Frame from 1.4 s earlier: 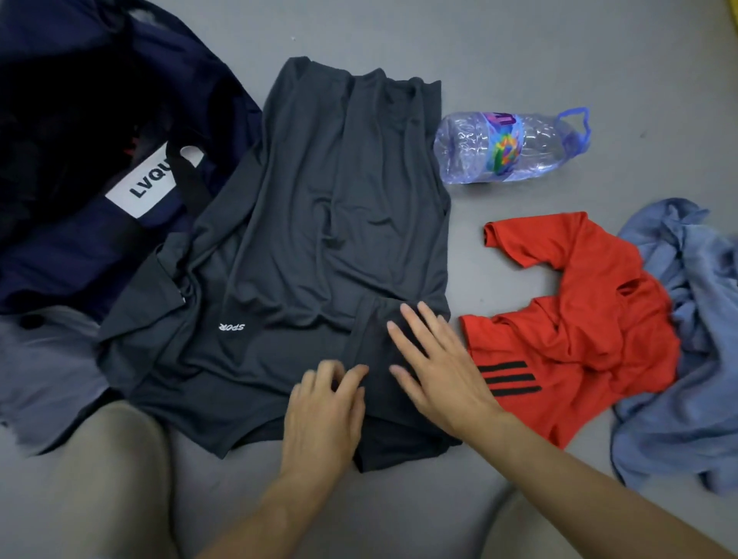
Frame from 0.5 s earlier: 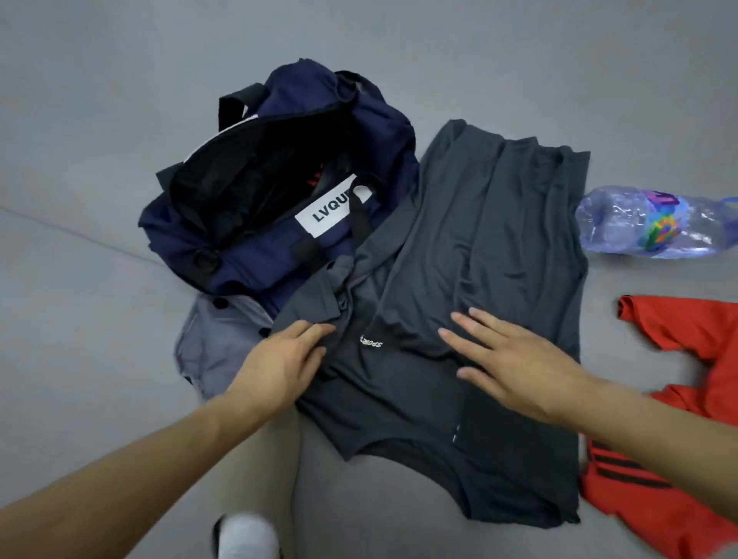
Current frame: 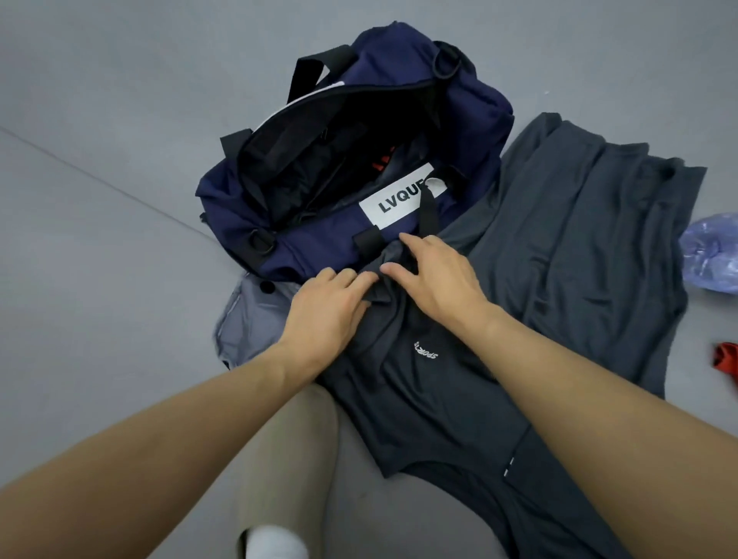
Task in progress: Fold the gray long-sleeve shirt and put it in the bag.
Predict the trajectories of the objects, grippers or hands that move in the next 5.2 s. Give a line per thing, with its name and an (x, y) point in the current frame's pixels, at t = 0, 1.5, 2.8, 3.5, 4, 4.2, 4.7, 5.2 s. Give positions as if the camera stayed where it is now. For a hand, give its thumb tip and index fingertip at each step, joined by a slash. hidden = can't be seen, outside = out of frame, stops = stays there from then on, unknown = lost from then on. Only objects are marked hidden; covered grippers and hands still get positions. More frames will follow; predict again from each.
dark gray shirt: (542, 317) (557, 328) (552, 318) (555, 348) (554, 395) (559, 379) (544, 353) (543, 347)
left hand: (367, 301)/(371, 273) (448, 435)/(494, 414) (384, 465)/(431, 441) (426, 477)/(430, 467) (433, 454)/(437, 450) (462, 363)/(468, 368) (439, 418)/(475, 395) (420, 451)/(444, 415)
right hand: (384, 262)/(402, 230) (521, 393)/(504, 357) (578, 544)/(551, 495) outside/(552, 550) (597, 556)/outside (622, 443)/(633, 469) (560, 474)/(568, 416) (565, 538)/(567, 466)

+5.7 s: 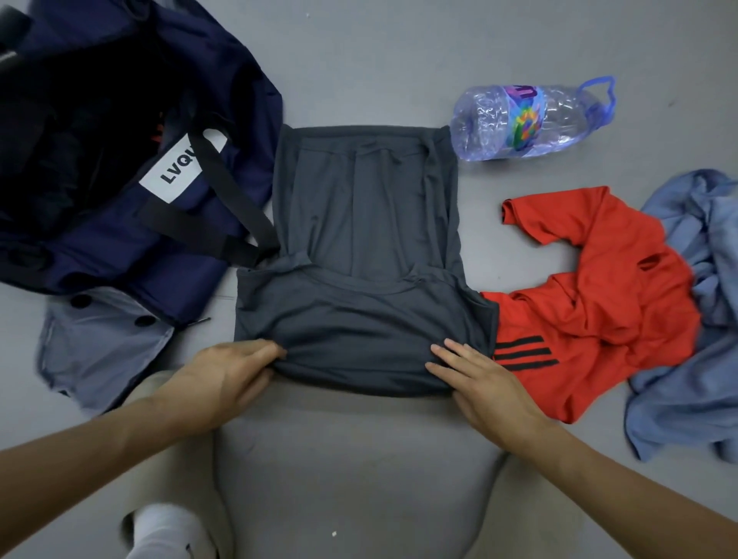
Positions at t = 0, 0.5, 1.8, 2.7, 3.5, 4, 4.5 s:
dark gray shirt: (367, 265) (364, 255) (382, 301) (369, 277) (367, 247) (366, 257) (367, 260)
left hand: (270, 373)/(282, 361) (260, 237)/(266, 235) (346, 292)/(337, 241) (335, 352)/(342, 302) (293, 333)/(310, 316) (293, 338)/(303, 330) (309, 277)/(310, 268)
right hand: (464, 395)/(431, 365) (474, 270)/(448, 259) (383, 283)/(374, 243) (382, 344)/(371, 299) (410, 355)/(398, 325) (412, 350)/(401, 337) (413, 291)/(418, 269)

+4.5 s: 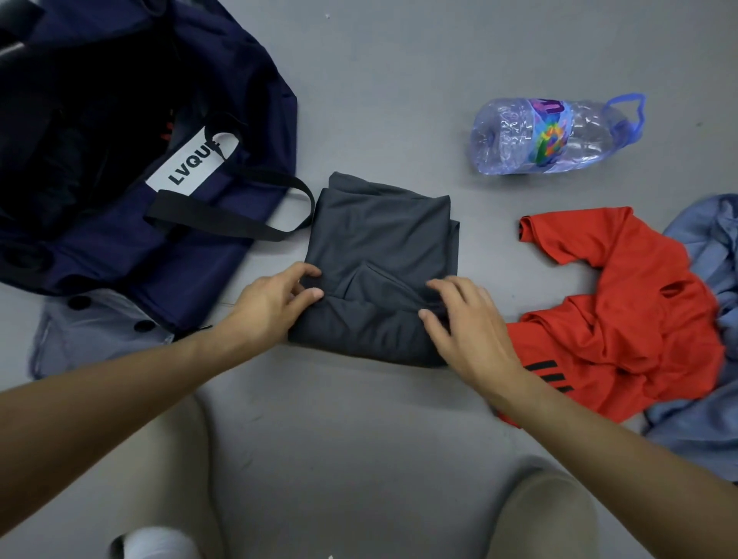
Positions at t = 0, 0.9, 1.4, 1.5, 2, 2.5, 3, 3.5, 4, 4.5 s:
dark gray shirt: (378, 273) (382, 263) (377, 299) (377, 308) (380, 299) (379, 296) (364, 316) (361, 336) (362, 339) (352, 307)
left hand: (317, 288)/(318, 278) (329, 347)/(350, 297) (336, 320)/(322, 327) (334, 320)/(308, 332) (340, 368)/(364, 321) (328, 310)/(337, 280) (327, 280)/(318, 246) (310, 312)/(324, 274) (362, 311)/(371, 260) (329, 286)/(364, 214)
right hand: (425, 309)/(430, 285) (403, 330)/(390, 294) (419, 337)/(418, 318) (415, 332)/(425, 319) (395, 377)/(393, 318) (406, 348)/(401, 299) (402, 320)/(395, 279) (369, 345)/(370, 295) (373, 333)/(375, 276) (347, 327)/(370, 228)

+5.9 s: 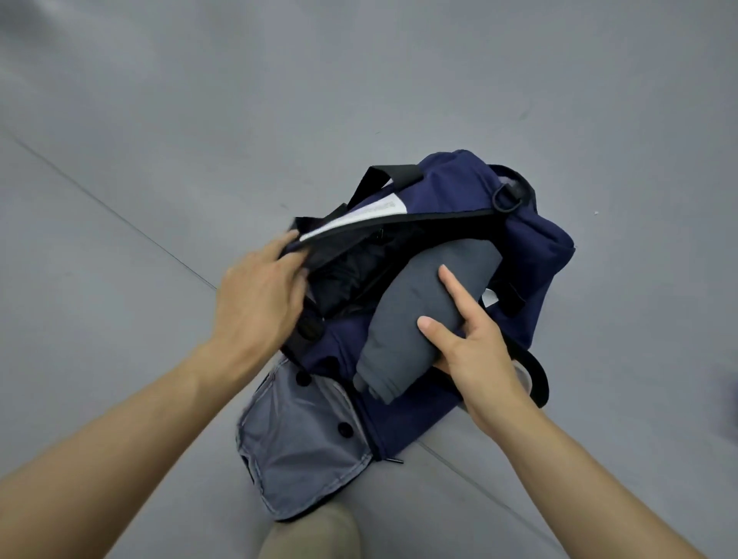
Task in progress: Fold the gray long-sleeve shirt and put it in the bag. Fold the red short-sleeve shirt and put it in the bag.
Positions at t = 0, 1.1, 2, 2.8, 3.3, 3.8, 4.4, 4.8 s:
dark gray shirt: (421, 311) (343, 265) (331, 266) hidden hidden hidden hidden hidden
navy duffel bag: (421, 282) (425, 294) (421, 293) (354, 255) stops
left hand: (301, 275)/(306, 256) (288, 296)/(296, 222) (287, 301)/(302, 238) (737, 533)/(737, 417) outside outside (538, 481)/(561, 483) outside
right hand: (420, 318)/(440, 265) (320, 289)/(353, 223) (313, 272)/(350, 220) outside outside outside outside outside

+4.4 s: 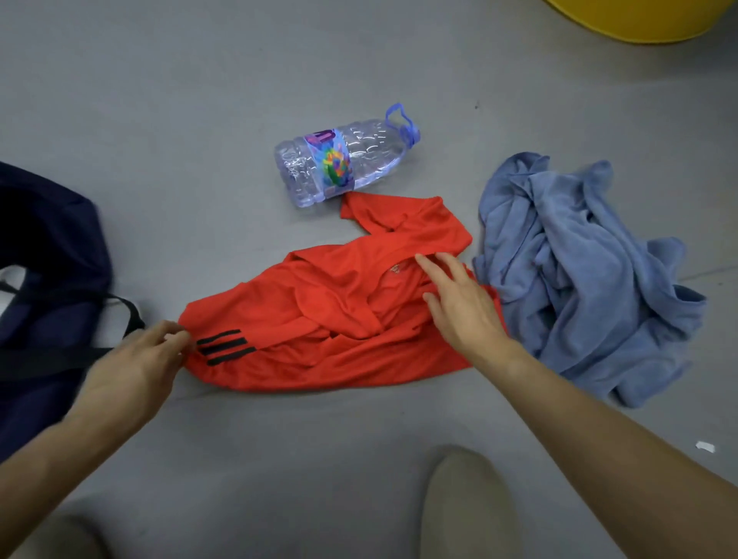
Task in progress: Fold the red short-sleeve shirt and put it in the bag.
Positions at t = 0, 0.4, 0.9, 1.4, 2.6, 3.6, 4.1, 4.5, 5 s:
red short-sleeve shirt: (357, 305) (355, 305) (362, 309) (337, 309) hidden hidden hidden hidden (206, 311)
left hand: (173, 364)/(186, 351) (240, 331)/(259, 319) (350, 343)/(347, 303) (314, 299)/(306, 296) unknown
right hand: (429, 295)/(419, 254) (432, 267)/(435, 251) (412, 244)/(408, 235) (426, 228)/(409, 230) unknown

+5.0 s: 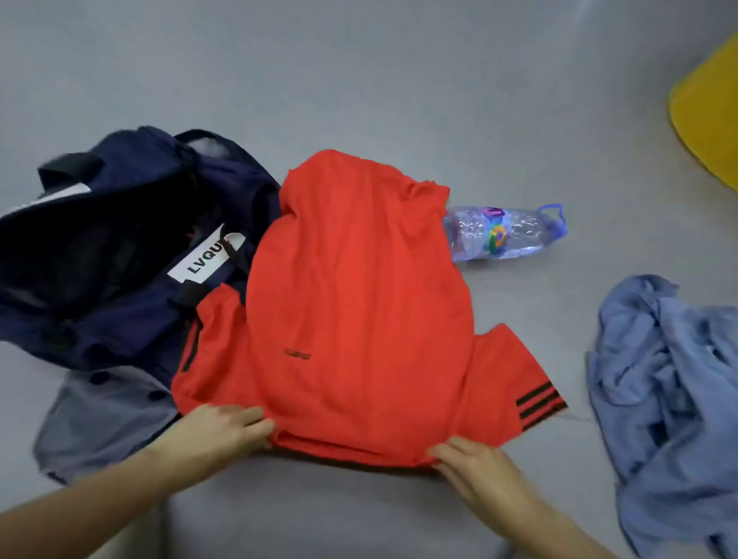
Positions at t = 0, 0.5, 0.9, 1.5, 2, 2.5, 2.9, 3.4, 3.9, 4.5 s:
red short-sleeve shirt: (357, 317) (362, 352) (361, 353) (373, 327) (368, 338) (375, 342) (367, 342) (357, 329) (361, 348) (344, 343)
left hand: (263, 449)/(258, 438) (269, 496)/(255, 491) (416, 383)/(430, 339) (510, 433)/(508, 386) (537, 476)/(563, 450) (543, 472)/(559, 444) (435, 426)/(444, 426) (383, 426)/(370, 434) (328, 402)/(323, 367) (198, 372)/(204, 329)
right hand: (435, 467)/(428, 455) (451, 498)/(437, 486) (480, 414)/(484, 373) (522, 442)/(524, 401) (548, 409)/(517, 377) (549, 398)/(527, 366) (480, 359)/(460, 339) (414, 382)/(409, 357) (385, 402)/(382, 358) (235, 331)/(214, 304)

